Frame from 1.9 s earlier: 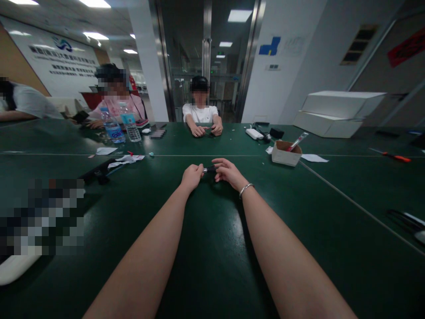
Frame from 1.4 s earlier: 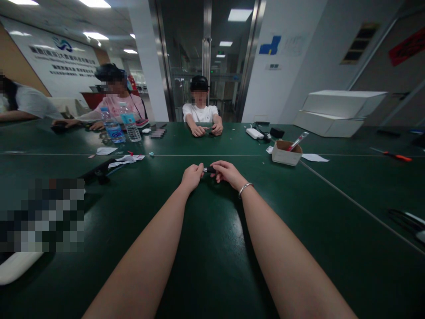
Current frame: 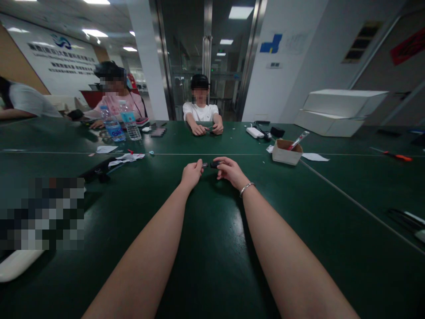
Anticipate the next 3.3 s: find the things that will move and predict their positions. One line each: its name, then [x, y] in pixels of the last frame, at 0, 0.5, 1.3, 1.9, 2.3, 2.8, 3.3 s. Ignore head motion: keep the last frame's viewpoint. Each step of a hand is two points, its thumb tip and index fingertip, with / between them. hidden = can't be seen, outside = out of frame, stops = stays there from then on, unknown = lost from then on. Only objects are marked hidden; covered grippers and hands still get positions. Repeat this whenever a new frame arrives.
left hand: [202, 159]/[202, 172] [204, 160]/[204, 173] [207, 165]/[207, 168] [208, 165]/[207, 164] stops

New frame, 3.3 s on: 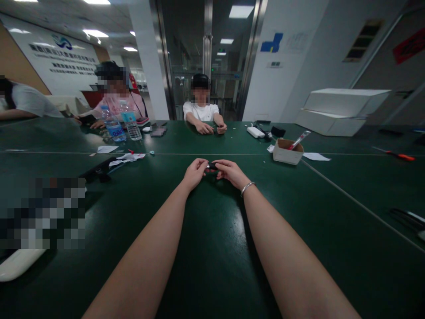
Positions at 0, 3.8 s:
left hand: [207, 164]/[208, 163] [232, 267]/[242, 223]

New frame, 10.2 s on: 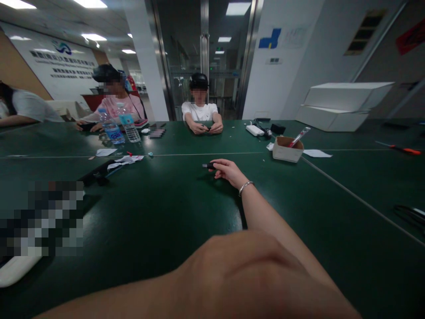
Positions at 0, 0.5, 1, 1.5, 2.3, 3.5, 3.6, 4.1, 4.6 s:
left hand: [281, 293]/[305, 284] [196, 155]/[197, 168] [204, 161]/[205, 171] [208, 168]/[206, 164] [207, 168]/[206, 163] [205, 162]/[206, 172] [204, 162]/[206, 171] [200, 159]/[201, 165] [207, 162]/[205, 166]

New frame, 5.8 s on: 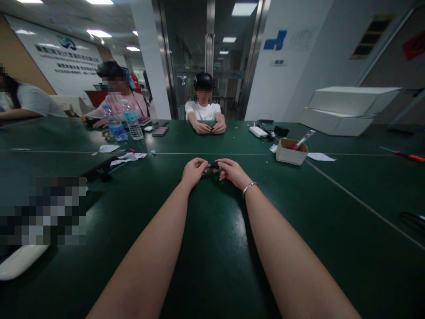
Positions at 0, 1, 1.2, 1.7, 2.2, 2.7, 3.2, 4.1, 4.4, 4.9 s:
right hand: [217, 163]/[216, 162] [216, 164]/[215, 164] [218, 161]/[217, 157] [216, 174]/[214, 165] [215, 165]/[214, 164] [214, 166]/[214, 161] [216, 165]/[216, 161] [217, 167]/[217, 161] stops

